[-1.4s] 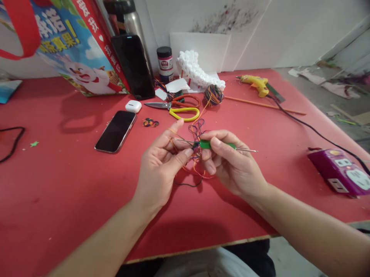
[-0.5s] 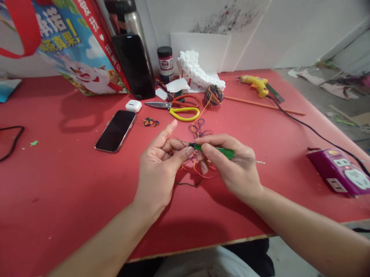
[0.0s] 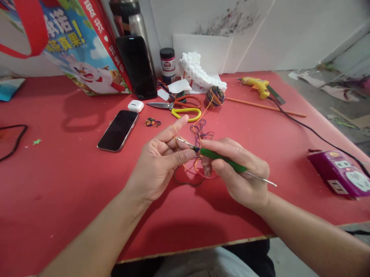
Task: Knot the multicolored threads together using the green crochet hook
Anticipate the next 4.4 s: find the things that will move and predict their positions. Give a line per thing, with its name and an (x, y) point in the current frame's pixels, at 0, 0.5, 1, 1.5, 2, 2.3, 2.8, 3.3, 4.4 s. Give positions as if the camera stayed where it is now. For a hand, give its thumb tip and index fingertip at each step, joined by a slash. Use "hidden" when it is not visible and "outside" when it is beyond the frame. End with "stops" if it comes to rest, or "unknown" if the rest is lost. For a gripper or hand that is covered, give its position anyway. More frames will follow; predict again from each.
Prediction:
green crochet hook: (223, 160) (235, 153) (246, 149) (219, 144) (214, 145) (217, 153) (215, 145) (216, 146) (231, 140)
multicolored threads with small knotted piece: (196, 152) (190, 148) (193, 152) (196, 146) (194, 147) (194, 153) (191, 144) (189, 143) (199, 132)
left hand: (203, 151)/(192, 118) (197, 147)/(186, 117) (199, 155)/(193, 121) (203, 147)/(190, 122) (196, 145)/(185, 122) (201, 150)/(190, 122) (198, 147)/(185, 122) (193, 145)/(182, 122) (207, 132)/(193, 113)
right hand: (209, 164)/(201, 143) (222, 153)/(211, 145) (234, 147)/(221, 144) (214, 139)/(203, 136) (212, 139)/(202, 143) (216, 151)/(212, 154) (215, 139)/(203, 136) (211, 142)/(199, 134) (210, 128)/(204, 128)

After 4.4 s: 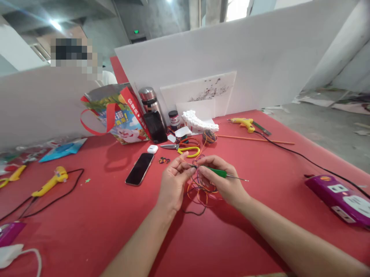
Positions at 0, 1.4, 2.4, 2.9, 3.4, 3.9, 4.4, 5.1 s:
green crochet hook: (215, 172) (210, 164) (210, 165) (208, 167) (208, 167) (209, 169) stops
right hand: (199, 165)/(197, 164) (205, 160)/(200, 158) (206, 160)/(200, 160) (204, 162)/(199, 162) (204, 160)/(199, 162) (203, 163)/(199, 165) (203, 165)/(196, 163) (205, 166)/(196, 165)

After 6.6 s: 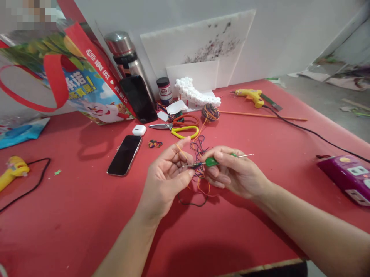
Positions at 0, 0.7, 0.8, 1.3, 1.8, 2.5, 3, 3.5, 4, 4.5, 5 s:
green crochet hook: (220, 159) (238, 157) (237, 157) (236, 158) (229, 175) (217, 187) (219, 187) (224, 180) (225, 178) (232, 156) (234, 154)
multicolored threads with small knotted piece: (197, 167) (203, 173) (202, 173) (199, 169) (195, 165) (189, 161) (190, 160) (191, 161) (191, 163) (197, 167) (200, 168)
left hand: (197, 168)/(192, 140) (204, 177)/(201, 142) (203, 176)/(200, 143) (199, 171)/(195, 143) (195, 166)/(184, 143) (191, 161)/(189, 149) (191, 159)/(181, 134) (192, 160)/(181, 138) (191, 162)/(182, 140) (196, 165)/(193, 140) (199, 166)/(196, 140)
right hand: (214, 152)/(205, 158) (222, 156)/(220, 164) (221, 156)/(220, 164) (218, 157)/(217, 165) (210, 167)/(205, 177) (200, 180)/(188, 171) (203, 175)/(195, 173) (208, 170)/(200, 173) (207, 169)/(201, 174) (214, 157)/(215, 163) (219, 153)/(220, 162)

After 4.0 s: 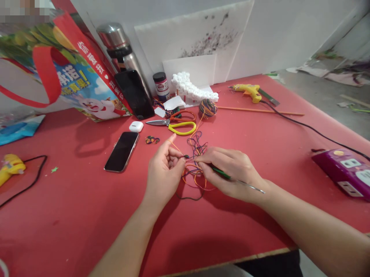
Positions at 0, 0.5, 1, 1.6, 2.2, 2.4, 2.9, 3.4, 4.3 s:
green crochet hook: (220, 172) (227, 150) (228, 148) (229, 149) (229, 149) (225, 153) (221, 152) (219, 153) (217, 160)
multicolored threads with small knotted piece: (187, 158) (193, 162) (195, 163) (195, 161) (196, 162) (195, 163) (191, 156) (194, 159) (193, 161)
left hand: (187, 158)/(179, 136) (192, 160)/(189, 135) (195, 161)/(192, 135) (194, 160)/(189, 135) (196, 162)/(192, 137) (198, 162)/(192, 137) (195, 158)/(184, 138) stops
right hand: (202, 164)/(196, 169) (209, 152)/(211, 158) (213, 147)/(215, 156) (210, 147)/(213, 155) (211, 148)/(214, 156) (210, 149)/(211, 159) (211, 145)/(209, 155) (207, 148)/(201, 154) (205, 158)/(196, 158)

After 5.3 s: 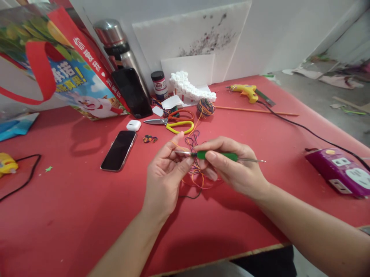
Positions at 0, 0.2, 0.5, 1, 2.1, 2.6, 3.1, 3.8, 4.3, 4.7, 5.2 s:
green crochet hook: (217, 156) (216, 152) (215, 152) (215, 154) (218, 156) (217, 158) (216, 157) (218, 158) (221, 166) (217, 161) (223, 159)
multicolored threads with small knotted piece: (194, 156) (194, 154) (193, 153) (190, 153) (190, 153) (190, 154) (190, 154) (192, 155) (191, 153) (189, 154) (184, 155)
left hand: (196, 158)/(185, 135) (196, 156)/(184, 133) (194, 156)/(183, 133) (193, 153)/(182, 135) (192, 154)/(180, 133) (190, 154)/(178, 132) (189, 153)/(176, 131) (194, 155)/(180, 132) (194, 154)/(181, 135) (189, 155)/(177, 134) (187, 156)/(175, 132)
right hand: (205, 154)/(199, 150) (204, 150)/(198, 146) (205, 149)/(199, 147) (204, 152)/(195, 147) (208, 153)/(199, 152) (207, 153)/(192, 150) (207, 154)/(194, 151) (206, 151)/(197, 153) (205, 158)/(193, 157) (206, 161)/(198, 152) (210, 157)/(202, 152)

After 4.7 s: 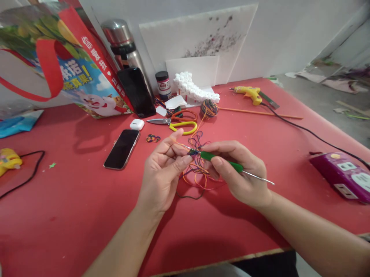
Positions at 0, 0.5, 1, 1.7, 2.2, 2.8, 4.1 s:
green crochet hook: (223, 162) (229, 159) (238, 157) (223, 154) (218, 164) (220, 159) (242, 155)
multicolored threads with small knotted piece: (194, 154) (189, 154) (188, 160) (195, 155) (194, 165) (196, 154) (209, 178)
left hand: (195, 155)/(182, 134) (192, 155)/(180, 131) (190, 161)/(187, 134) (200, 157)/(187, 133) (203, 161)/(188, 138) (200, 156)/(184, 129) (206, 180)/(211, 146)
right hand: (211, 161)/(204, 151) (215, 157)/(208, 152) (226, 156)/(217, 156) (218, 146)/(212, 148) (212, 163)/(204, 159) (210, 155)/(204, 150) (227, 152)/(224, 164)

